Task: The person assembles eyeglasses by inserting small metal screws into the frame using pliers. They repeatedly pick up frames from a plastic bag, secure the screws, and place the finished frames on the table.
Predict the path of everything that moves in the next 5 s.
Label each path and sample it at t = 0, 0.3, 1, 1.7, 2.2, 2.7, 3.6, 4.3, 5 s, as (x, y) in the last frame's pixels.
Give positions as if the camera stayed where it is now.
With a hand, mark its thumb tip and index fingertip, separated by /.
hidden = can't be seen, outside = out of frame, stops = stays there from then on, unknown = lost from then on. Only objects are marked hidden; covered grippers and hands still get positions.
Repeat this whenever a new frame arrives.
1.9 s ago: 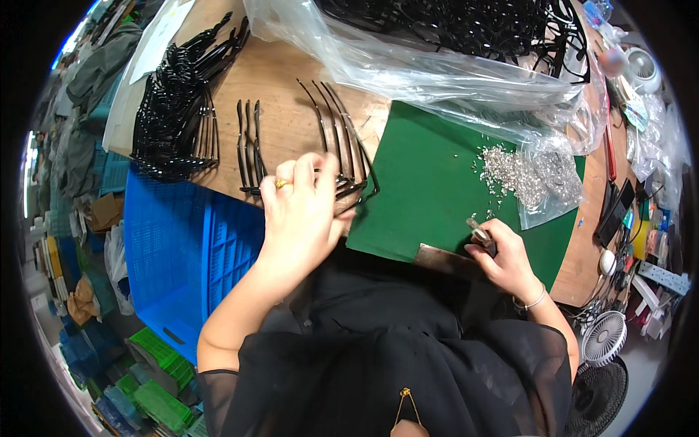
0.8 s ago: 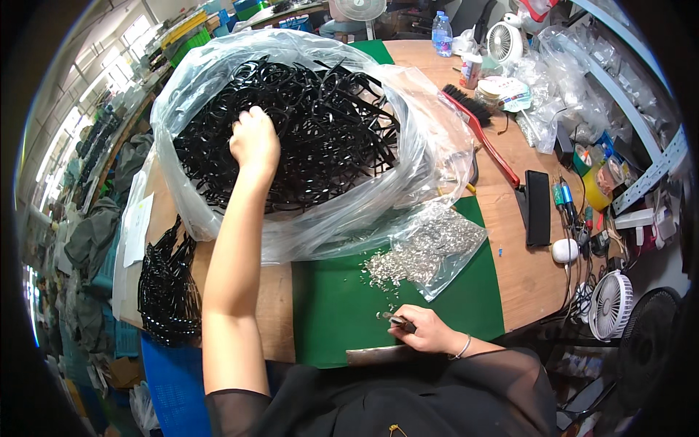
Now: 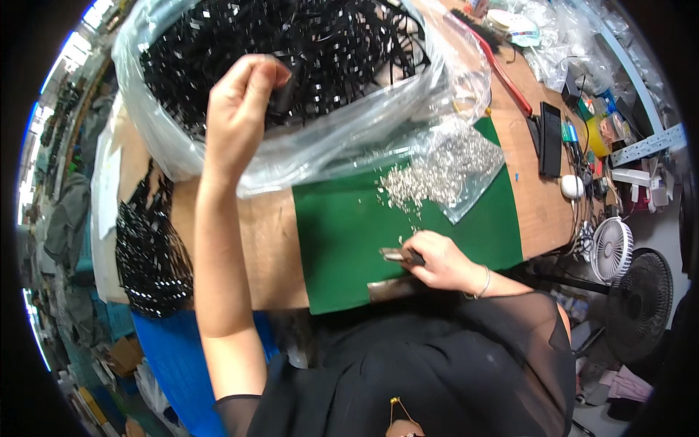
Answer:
metal pliers: (402, 257) (406, 251) (414, 229) (404, 228) (444, 250) (422, 244) (414, 289) (412, 232) (425, 254)
black eyeglass frame: (286, 87) (323, 219) (356, 234) (359, 233) (366, 227) (361, 229) (374, 231) (368, 266) (387, 275)
left hand: (270, 69)/(283, 77) (250, 242)/(285, 240) (378, 291)/(346, 257) (386, 287)/(330, 242) (410, 281)/(355, 238) (411, 283)/(353, 235) (402, 295)/(355, 235) (392, 315)/(357, 266) (407, 299)/(389, 269)
right hand: (415, 265)/(411, 255) (427, 258)/(416, 237) (428, 241)/(429, 231) (417, 238)/(420, 228) (412, 272)/(417, 262) (402, 276)/(401, 267) (413, 307)/(427, 291) (427, 240)/(427, 232) (403, 272)/(408, 263)

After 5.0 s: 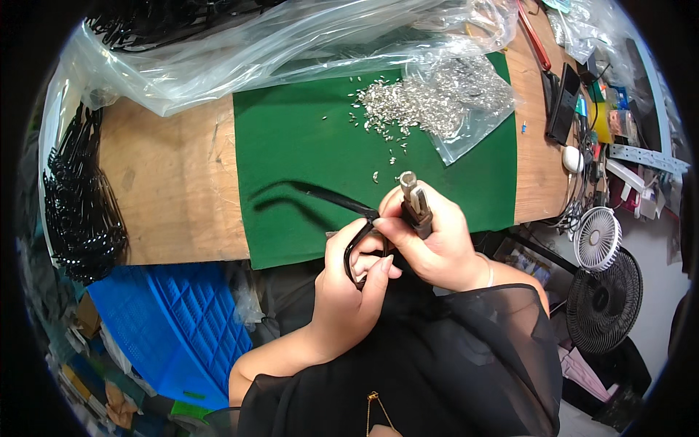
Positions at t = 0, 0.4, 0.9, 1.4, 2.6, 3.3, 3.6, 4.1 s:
metal pliers: (415, 203) (416, 188) (402, 255) (385, 273) (404, 211) (398, 178) (389, 188) (454, 219)
black eyeglass frame: (360, 232) (368, 235) (342, 261) (348, 285) (210, 235) stops
black eyeglass frame: hidden hidden hidden hidden outside (301, 200) (334, 183) (373, 164)
left hand: (382, 262)/(361, 218) (392, 274)/(377, 224) (363, 308)/(356, 263) (361, 316)/(363, 287) unknown
right hand: (381, 225)/(389, 213) (382, 222)/(388, 212) (402, 267)/(398, 241) (388, 272)/(391, 250) (406, 225)/(404, 206) (413, 190)/(414, 179) (409, 196)/(410, 185) (411, 239)/(417, 227)

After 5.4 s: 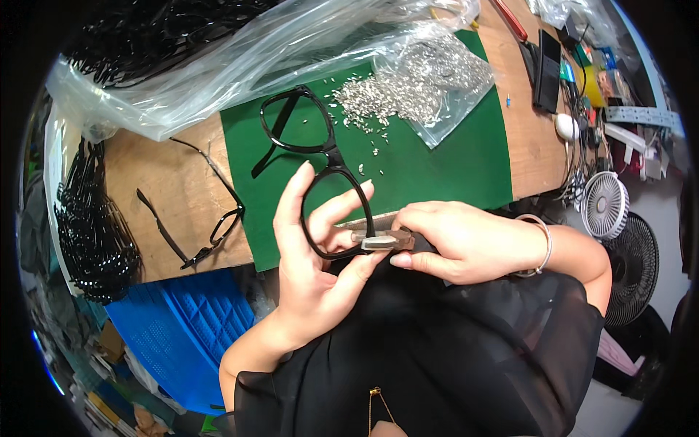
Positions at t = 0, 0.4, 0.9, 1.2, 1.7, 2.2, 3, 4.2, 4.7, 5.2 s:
metal pliers: (389, 240) (391, 221) (378, 171) (373, 166) (409, 191) (391, 176) (398, 190) (417, 210) (400, 200) (398, 193)
black eyeglass frame: (334, 158) (340, 158) (360, 236) (351, 238) (361, 226) (353, 232) (358, 251) (341, 257) (354, 258) (356, 249)
left hand: (383, 251)/(303, 164) (369, 245)/(312, 162) (374, 297)/(331, 222) (373, 294)/(363, 272) (391, 256)/(363, 217) (384, 266)/(365, 221) (384, 292)/(377, 249) (370, 305)/(364, 255) (383, 304)/(377, 257) (382, 293)/(374, 249)
right hand: (402, 266)/(403, 239) (407, 245)/(411, 225) (402, 175)/(397, 166) (395, 175)/(395, 165) (373, 216)/(380, 210) (367, 221)/(367, 208) (373, 236)/(370, 225) (392, 242)/(384, 220) (374, 244)/(366, 229) (370, 231)/(366, 224)

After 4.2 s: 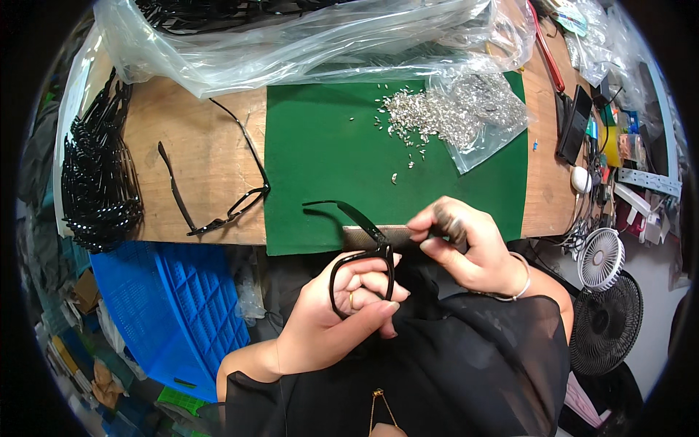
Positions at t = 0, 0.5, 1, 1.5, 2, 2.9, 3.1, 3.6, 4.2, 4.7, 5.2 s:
metal pliers: (446, 226) (438, 213) (435, 206) (413, 262) (404, 270) (416, 217) (398, 214) (393, 208) (417, 156) (413, 160) (469, 205)
black eyeglass frame: (369, 256) (380, 259) (382, 251) (365, 266) (368, 280) (232, 202) (221, 216) stops
black eyeglass frame: hidden hidden hidden hidden hidden hidden hidden outside (344, 169) (361, 163) (388, 148)
left hand: (385, 308)/(388, 259) (396, 309)/(399, 263) (397, 298)/(397, 255) (377, 314)/(383, 269) (376, 302)/(381, 281) (252, 197)/(237, 163) outside outside (370, 267)/(309, 201) (397, 267)/(321, 163) (420, 238)/(372, 168)
right hand: (416, 251)/(412, 229) (407, 249)/(400, 234) (403, 236)/(398, 229) (414, 273)/(410, 253) (406, 270)/(414, 250) (408, 229)/(413, 214) (400, 229)/(402, 214) (413, 219)/(408, 202) (429, 177)/(430, 164) (415, 182)/(423, 172) (428, 227)/(433, 216)

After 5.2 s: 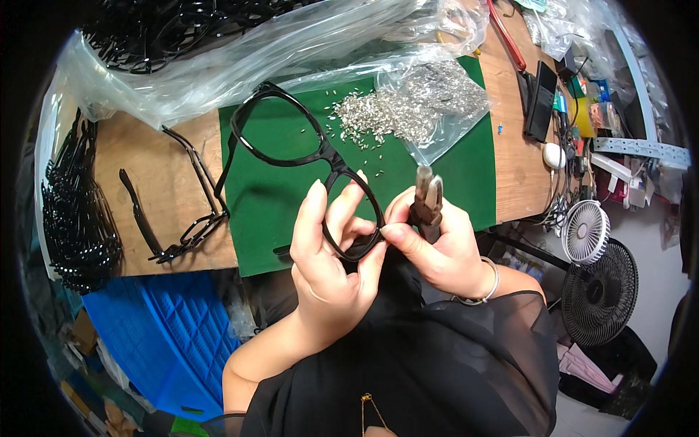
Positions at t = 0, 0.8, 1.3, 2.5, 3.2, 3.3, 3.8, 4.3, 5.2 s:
metal pliers: (426, 204) (408, 199) (365, 253) (357, 172) (397, 202) (389, 197) (382, 260) (369, 274) (366, 235)
black eyeglass frame: (333, 160) (303, 173) (311, 182) (309, 256) (340, 246) (338, 247) (310, 276) (334, 292) (243, 272)
left hand: (382, 243)/(315, 184) (378, 249)/(300, 188) (357, 269)/(279, 182) (336, 307)/(303, 245) (373, 279)/(349, 236) (373, 281)/(351, 237) (346, 319)/(338, 274) (351, 326)/(344, 286) (277, 283)/(271, 258)
right hand: (385, 233)/(390, 220) (372, 244)/(370, 223) (379, 281)/(379, 257) (370, 185)/(375, 174) (358, 234)/(365, 222) (356, 233)/(363, 220) (377, 271)/(376, 247) (376, 285)/(373, 259) (370, 251)/(368, 228)

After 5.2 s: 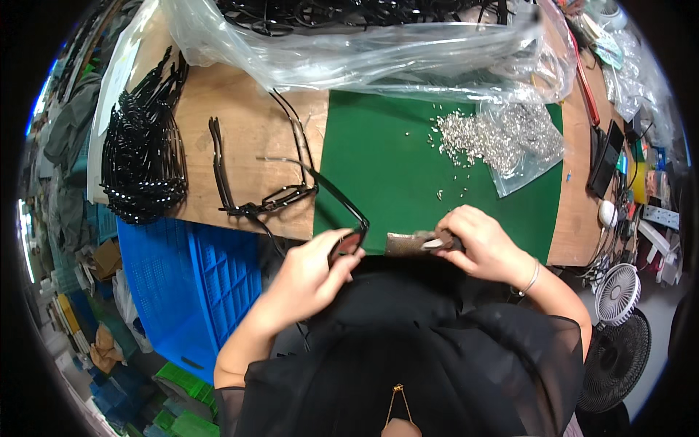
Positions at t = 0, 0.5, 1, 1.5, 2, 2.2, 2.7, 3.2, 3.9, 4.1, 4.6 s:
metal pliers: (441, 241) (447, 228) (450, 224) (464, 162) (491, 236) (489, 233) (471, 232) (457, 269) (447, 244) (448, 234) (444, 203)
black eyeglass frame: (345, 240) (299, 208) stops
black eyeglass frame: hidden hidden (310, 31) (415, 194) (432, 177) (424, 180) (436, 183) (428, 187) (425, 177) (421, 202) (416, 260)
left hand: (352, 263)/(352, 239) (298, 151)/(283, 103) (269, 67)/(307, 54) (423, 265)/(386, 192) (446, 262)/(414, 178) (446, 259)/(413, 186) (447, 273)/(410, 181) (434, 280)/(399, 184) (433, 262)/(406, 175) (427, 287)/(406, 194) (403, 314)/(402, 244)
right hand: (440, 257)/(444, 236) (445, 243)/(450, 230) (465, 234)/(471, 201) (467, 175)/(478, 176) (457, 255)/(463, 248) (456, 252)/(460, 244) (443, 265)/(440, 253) (455, 291)/(457, 272) (452, 268)/(456, 255) (452, 245)/(458, 234) (457, 218)/(463, 208)

